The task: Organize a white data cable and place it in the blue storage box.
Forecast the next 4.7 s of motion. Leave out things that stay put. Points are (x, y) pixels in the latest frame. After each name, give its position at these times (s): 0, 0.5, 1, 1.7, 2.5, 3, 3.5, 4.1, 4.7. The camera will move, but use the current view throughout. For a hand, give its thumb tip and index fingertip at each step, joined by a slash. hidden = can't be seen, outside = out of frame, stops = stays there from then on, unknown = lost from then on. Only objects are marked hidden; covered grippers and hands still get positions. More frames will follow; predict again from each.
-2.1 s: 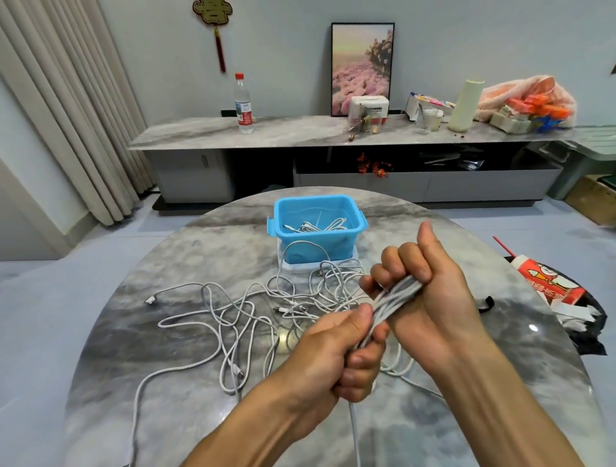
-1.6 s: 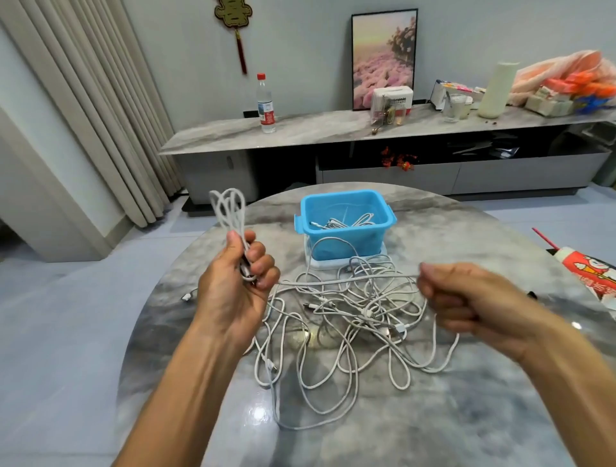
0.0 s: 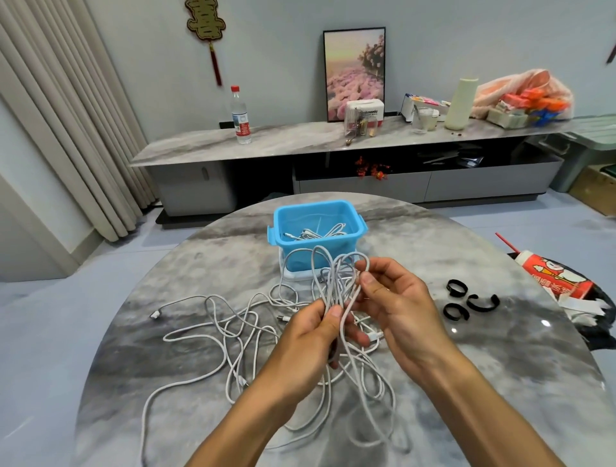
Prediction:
white data cable: (339, 297) (335, 299) (350, 314) (362, 331) (382, 338) (379, 354) (398, 327) (210, 234) (339, 280)
left hand: (338, 303)/(358, 320) (337, 303)/(346, 328) (356, 323)/(359, 348) (370, 341)/(367, 365) (394, 339)/(390, 364) (388, 322)/(399, 366) (387, 315)/(390, 354) (215, 244)/(228, 277) (334, 297)/(326, 314)
right hand: (358, 276)/(354, 269) (357, 276)/(346, 274) (363, 265)/(336, 279) (354, 267)/(358, 276) (406, 246)/(394, 270) (441, 235)/(430, 287) (413, 230)/(392, 239) (344, 319)/(384, 338) (419, 243)/(396, 251)

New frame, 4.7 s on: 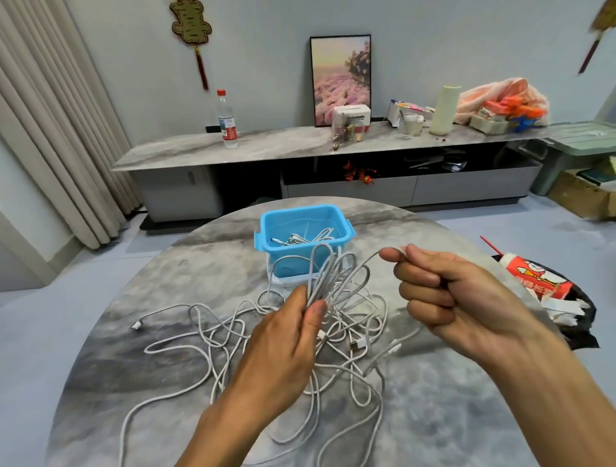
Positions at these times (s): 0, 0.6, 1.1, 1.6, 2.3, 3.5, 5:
white data cable: (325, 287) (314, 290) (307, 282) (322, 291) (363, 336) (335, 307) (378, 366)
left hand: (320, 304)/(313, 322) (325, 302)/(314, 338) (312, 294)/(318, 327) (327, 308)/(335, 329) (374, 356)/(366, 380) (336, 326)/(328, 358) (399, 371)/(398, 391)
right hand: (405, 249)/(383, 256) (386, 259)/(365, 253) (348, 286)/(339, 288) (346, 282)/(344, 286) (366, 254)/(353, 278) (352, 328)/(366, 333) (385, 250)/(405, 306)

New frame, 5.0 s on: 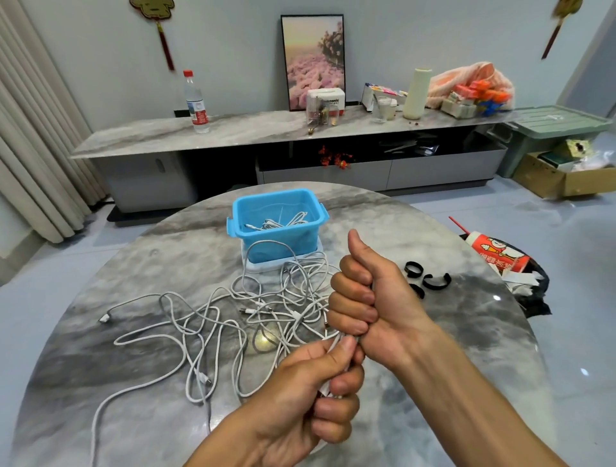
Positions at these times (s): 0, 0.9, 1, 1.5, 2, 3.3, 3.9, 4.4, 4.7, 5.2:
white data cable: (343, 339) (353, 319) (346, 329) (341, 311) (313, 289) (295, 271) (294, 313) (297, 277) (294, 272) (292, 277)
black cable strap: (418, 291) (418, 291) (418, 291) (418, 291) (411, 291) (271, 292) (279, 296) (281, 299) (284, 304) (290, 296)
left hand: (362, 341)/(362, 360) (353, 327)/(355, 352) (352, 335)/(354, 356) (332, 319)/(333, 345) (308, 304)/(313, 327) (289, 296)/(305, 315) (314, 329)/(316, 325) (295, 302)/(304, 329) (281, 284)/(305, 321) (277, 272)/(290, 307)
right hand: (350, 228)/(369, 280) (351, 226)/(365, 278) (343, 232)/(358, 281) (338, 228)/(329, 271) (422, 296)/(410, 290) (280, 299)/(270, 287) (294, 298)/(280, 292) (291, 300)/(292, 301) (289, 300)/(285, 298) (293, 301)/(283, 285)

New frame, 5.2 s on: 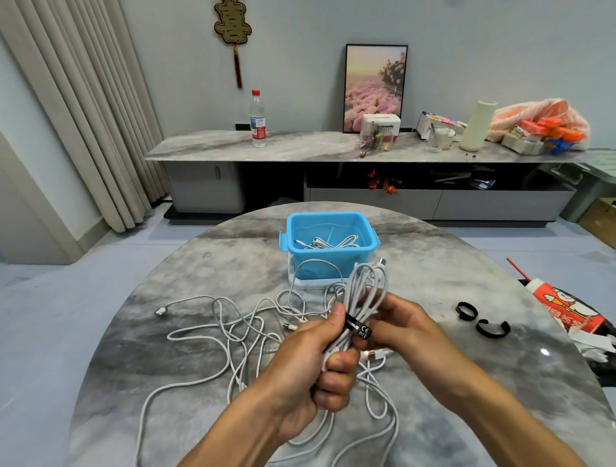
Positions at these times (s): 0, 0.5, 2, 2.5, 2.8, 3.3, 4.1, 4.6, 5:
white data cable: (358, 306) (356, 301) (341, 290) (356, 292) (353, 292) (358, 297) (361, 294) (367, 287) (370, 281)
black cable strap: (357, 326) (352, 324) (339, 315) (345, 312) (344, 312) (352, 313) (351, 311) (356, 307) (358, 303)
left hand: (343, 299)/(355, 338) (339, 295)/(351, 338) (334, 303)/(342, 332) (348, 304)/(344, 334) (346, 306)/(345, 332) (346, 334)/(355, 335) (351, 329)/(349, 338) (362, 322)/(357, 338) (360, 312)/(366, 338)
right hand: (352, 329)/(344, 311) (344, 328)/(340, 329) (341, 328)/(337, 326) (355, 323)/(355, 333) (355, 321)/(353, 329) (361, 320)/(356, 328) (361, 316)/(359, 324) (365, 310)/(361, 319) (358, 311)/(365, 316)

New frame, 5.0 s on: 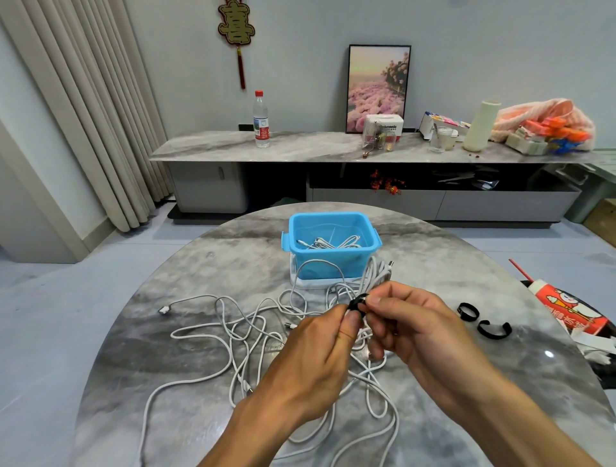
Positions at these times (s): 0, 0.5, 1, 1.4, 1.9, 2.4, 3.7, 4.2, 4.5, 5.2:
white data cable: (371, 281) (361, 282) (352, 280) (350, 276) (354, 275) (371, 283) (344, 275) (337, 269) (342, 278) (402, 335)
black cable strap: (358, 302) (347, 304) (342, 303) (341, 297) (346, 293) (362, 300) (337, 299) (335, 290) (336, 298) (382, 365)
left hand: (360, 311)/(366, 337) (351, 310)/(352, 331) (342, 307)/(343, 308) (341, 299)/(341, 307) (342, 301)/(342, 316) (361, 318)/(373, 306) (329, 295)/(337, 301) (330, 296)/(346, 292) (333, 297)/(350, 295) (383, 351)/(406, 298)
right hand: (358, 311)/(365, 316) (355, 306)/(358, 321) (354, 305)/(346, 313) (356, 301)/(347, 304) (360, 300)/(350, 306) (375, 301)/(369, 305) (351, 312)/(345, 310) (356, 313)/(346, 313) (356, 314)/(343, 311) (361, 359)/(376, 351)

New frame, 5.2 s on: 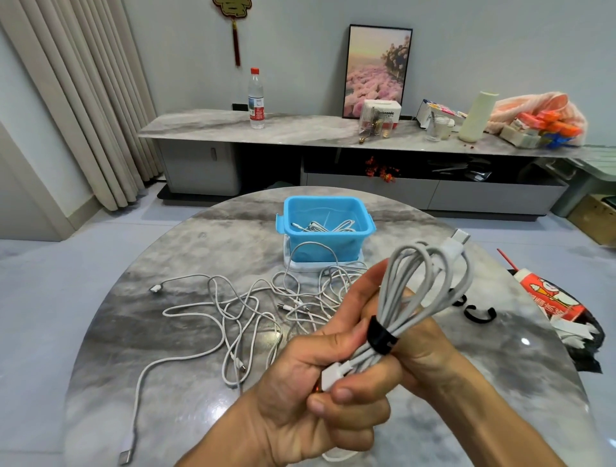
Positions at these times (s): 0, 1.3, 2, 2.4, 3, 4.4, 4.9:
white data cable: (402, 308) (348, 155) (315, 225) (325, 226) stops
black cable strap: (381, 336) (353, 172) (321, 225) stops
white data cable: (284, 294) (284, 294) (284, 294) (309, 290) (393, 252) (372, 249) (410, 243)
left hand: (381, 325)/(405, 275) (286, 268)/(295, 259) (273, 253)/(285, 245) (276, 264)/(293, 268) (309, 270)/(285, 291) (326, 278)/(324, 283) (341, 281)/(341, 308)
right hand: (357, 335)/(373, 326) (353, 180)/(357, 169) (338, 234)/(336, 234) (325, 290)/(325, 284) (469, 221)/(457, 217) (389, 243)/(377, 249) (448, 229)/(434, 229)

